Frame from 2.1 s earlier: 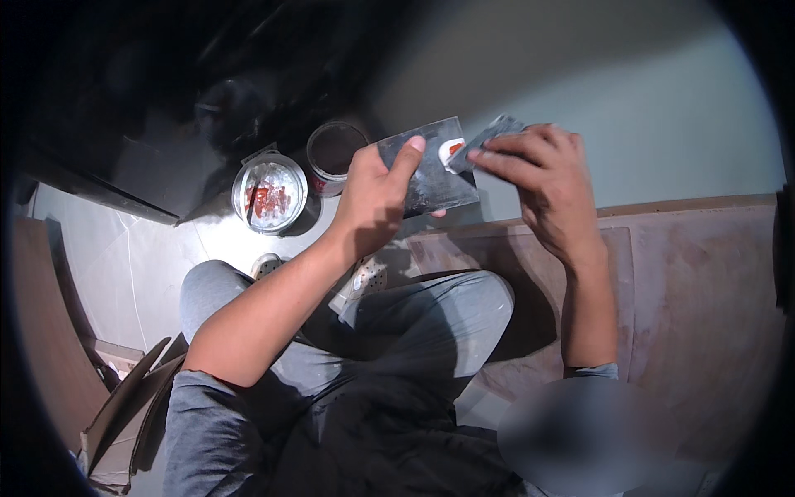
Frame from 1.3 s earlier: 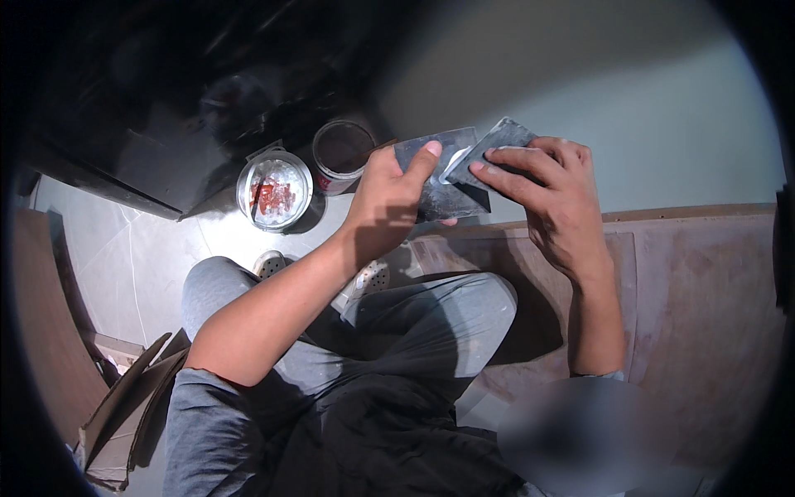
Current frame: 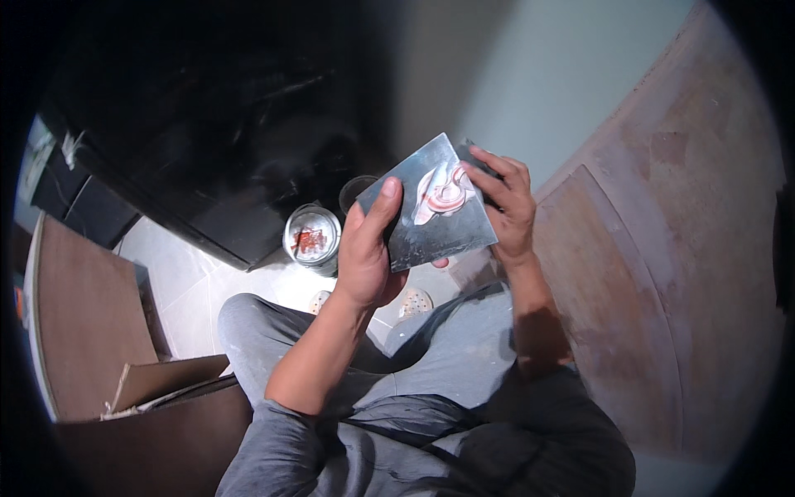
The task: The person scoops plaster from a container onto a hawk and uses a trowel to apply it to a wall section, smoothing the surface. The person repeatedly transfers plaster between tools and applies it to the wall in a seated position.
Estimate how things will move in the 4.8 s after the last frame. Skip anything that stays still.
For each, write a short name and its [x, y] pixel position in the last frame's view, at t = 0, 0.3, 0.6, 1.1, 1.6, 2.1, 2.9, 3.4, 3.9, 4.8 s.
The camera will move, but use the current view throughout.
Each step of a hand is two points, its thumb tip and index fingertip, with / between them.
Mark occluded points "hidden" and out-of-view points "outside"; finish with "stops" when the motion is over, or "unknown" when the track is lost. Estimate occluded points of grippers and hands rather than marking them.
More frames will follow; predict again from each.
metal mixing plate with putty: [429, 206] [375, 218] [428, 250] [414, 245] [412, 260] [424, 252] [414, 267] [416, 271] [426, 271] [457, 276]
flat metal scraper: [470, 157] [474, 242] [484, 241] [479, 263] [485, 267] [524, 213] [521, 229] [479, 244] [476, 260] [519, 298]
left hand: [385, 175]/[422, 175] [328, 226]/[355, 192] [420, 265]/[421, 227] [386, 236]/[422, 215] [382, 245]/[417, 226] [378, 241]/[417, 221] [382, 247]/[411, 239] [397, 255]/[419, 241] [412, 254]/[434, 246] [416, 255]/[456, 249]
right hand: [482, 192]/[473, 162] [494, 238]/[483, 194] [501, 234]/[489, 195] [487, 293]/[471, 271] [492, 285]/[474, 260] [514, 238]/[527, 205] [527, 248]/[519, 210] [503, 274]/[459, 263] [498, 288]/[462, 284] [490, 305]/[497, 292]

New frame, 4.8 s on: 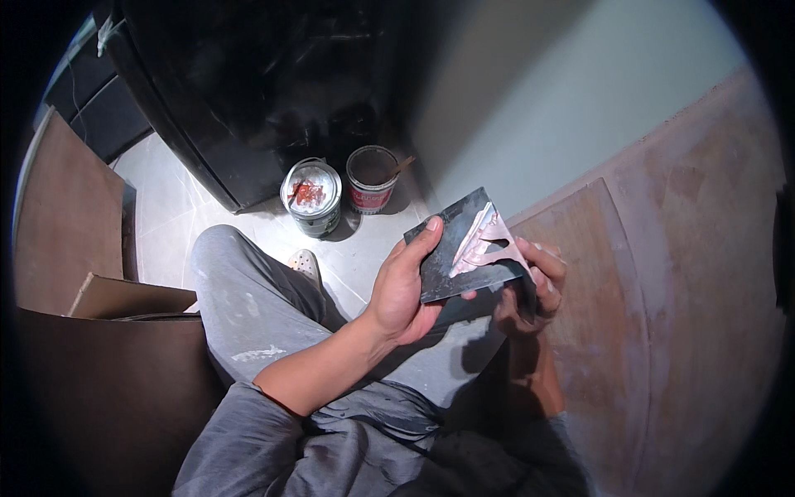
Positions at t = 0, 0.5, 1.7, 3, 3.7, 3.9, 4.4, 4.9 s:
metal mixing plate with putty: [465, 248] [429, 216] [422, 231] [458, 230] [430, 251] [451, 319] [465, 116] [491, 119]
flat metal scraper: [523, 283] [502, 267] [514, 200] [506, 214] [529, 252] [494, 291] [489, 284] [608, 246]
left hand: [431, 216]/[469, 223] [405, 205]/[425, 187] [398, 203]/[427, 200] [426, 198]/[458, 196] [415, 221]/[440, 207] [452, 282]/[480, 282] [444, 79]/[471, 97] [479, 83]/[500, 108]
right hand: [491, 287]/[505, 271] [524, 271]/[529, 227] [513, 241]/[503, 208] [514, 232]/[510, 206] [548, 252]/[540, 232] [508, 273]/[477, 258] [492, 293]/[490, 267] [611, 265]/[605, 232]

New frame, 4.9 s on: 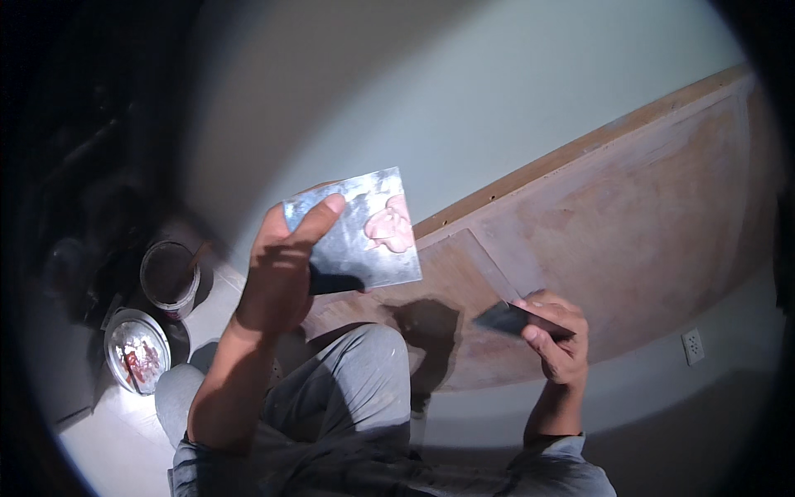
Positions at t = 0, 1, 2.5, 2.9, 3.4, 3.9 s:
metal mixing plate with putty: [355, 232] [335, 213] [323, 210] [316, 211] [339, 230] [343, 238]
flat metal scraper: [519, 321] [523, 196] [505, 191] [481, 203] [488, 228] [494, 191]
left hand: [331, 189]/[346, 196] [301, 185]/[322, 186] [304, 186]/[317, 170] [294, 178]/[315, 175] [292, 206]/[336, 189] [307, 194]/[352, 195]
right hand: [525, 332]/[514, 312] [562, 200]/[524, 196] [528, 167]/[518, 174] [511, 174]/[499, 184] [472, 262]/[543, 222] [507, 221]/[468, 199]

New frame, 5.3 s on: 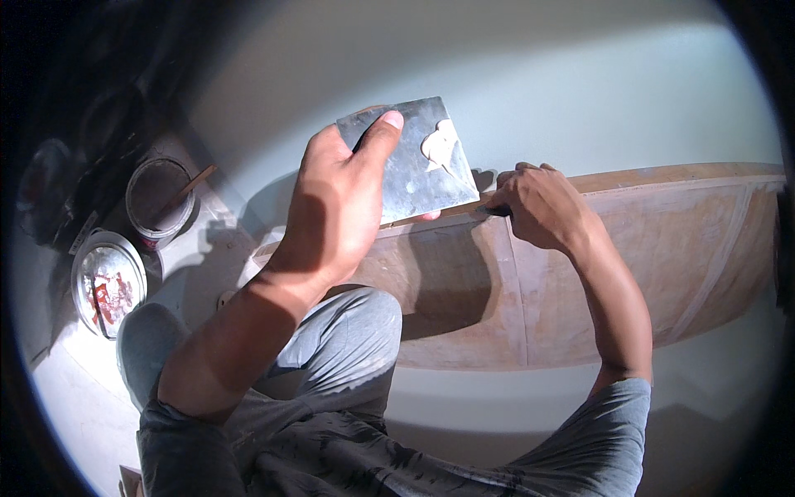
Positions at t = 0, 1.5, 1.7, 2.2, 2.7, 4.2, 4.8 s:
metal mixing plate with putty: [410, 162] [386, 121] [413, 144] [428, 157] [411, 172] [396, 146] [397, 145]
flat metal scraper: [494, 209] [555, 140] [533, 188] [531, 153] [515, 179] [477, 201] hidden
left hand: [398, 116]/[412, 124] [351, 76]/[394, 84] [375, 100]/[415, 105] [405, 97]/[431, 113] [414, 123]/[424, 130] [386, 97]/[394, 122] [389, 95]/[396, 132]
right hand: [523, 199]/[500, 203] [564, 162]/[564, 113] [512, 212]/[569, 183] [537, 183]/[522, 154] [537, 208]/[500, 200] [495, 181]/[491, 180] [483, 184]/[487, 189]

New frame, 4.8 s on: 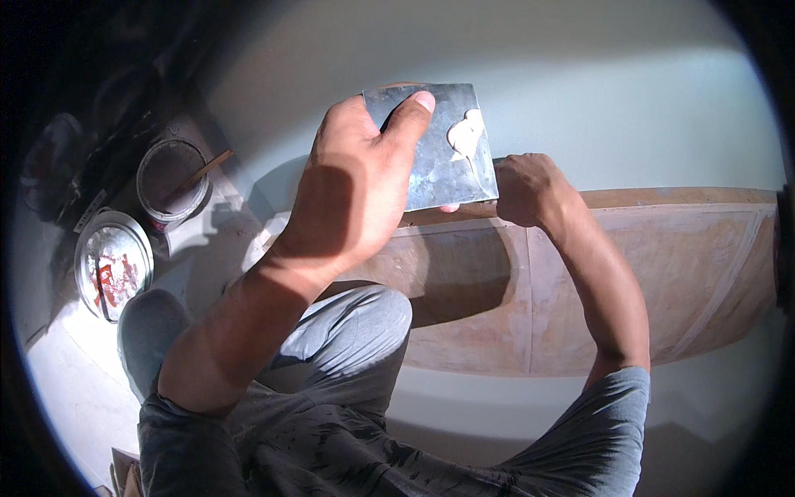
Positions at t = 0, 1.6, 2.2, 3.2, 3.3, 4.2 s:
metal mixing plate with putty: [434, 145] [406, 113] [438, 143] [425, 143] [427, 144] [430, 149]
flat metal scraper: hidden [492, 172] [529, 196] [510, 194] [510, 188] hidden
left hand: [432, 93]/[431, 132] [386, 74]/[395, 84] [406, 98]/[442, 108] [424, 94]/[426, 102] [426, 96]/[428, 101] [420, 107]/[429, 118]
right hand: [504, 190]/[507, 194] [503, 173]/[490, 156] [504, 220]/[554, 192] [565, 192]/[531, 185] [556, 186]/[527, 182] [514, 182]/[516, 192]

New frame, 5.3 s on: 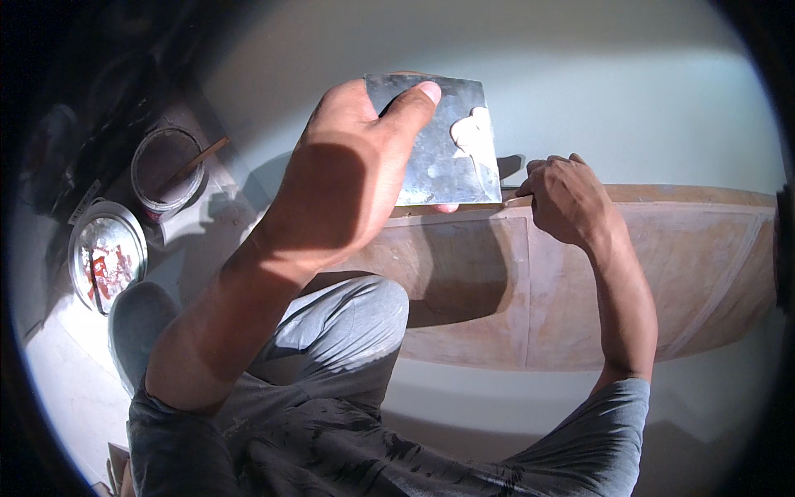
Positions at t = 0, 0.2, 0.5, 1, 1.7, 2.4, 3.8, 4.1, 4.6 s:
metal mixing plate with putty: [436, 139] [436, 141] [438, 141] [435, 134] [389, 111] [426, 271] [476, 378] [463, 358] [405, 257]
flat metal scraper: [517, 199] [516, 203] [535, 197] [493, 221] [415, 263] [448, 273] [472, 330] [502, 295] [473, 255]
left hand: [432, 96]/[432, 111] [428, 94]/[423, 117] [433, 94]/[437, 106] [425, 82]/[422, 108] [387, 97]/[383, 79] [431, 240]/[423, 220] [494, 390]/[471, 337] [490, 358]/[464, 308] [432, 225]/[415, 194]
right hand: [548, 189]/[539, 194] [547, 201]/[536, 208] [560, 189]/[553, 202] [495, 211]/[500, 208] [423, 275]/[417, 252] [436, 283]/[458, 256] [457, 338]/[487, 352] [488, 306]/[505, 312] [493, 270]/[468, 255]

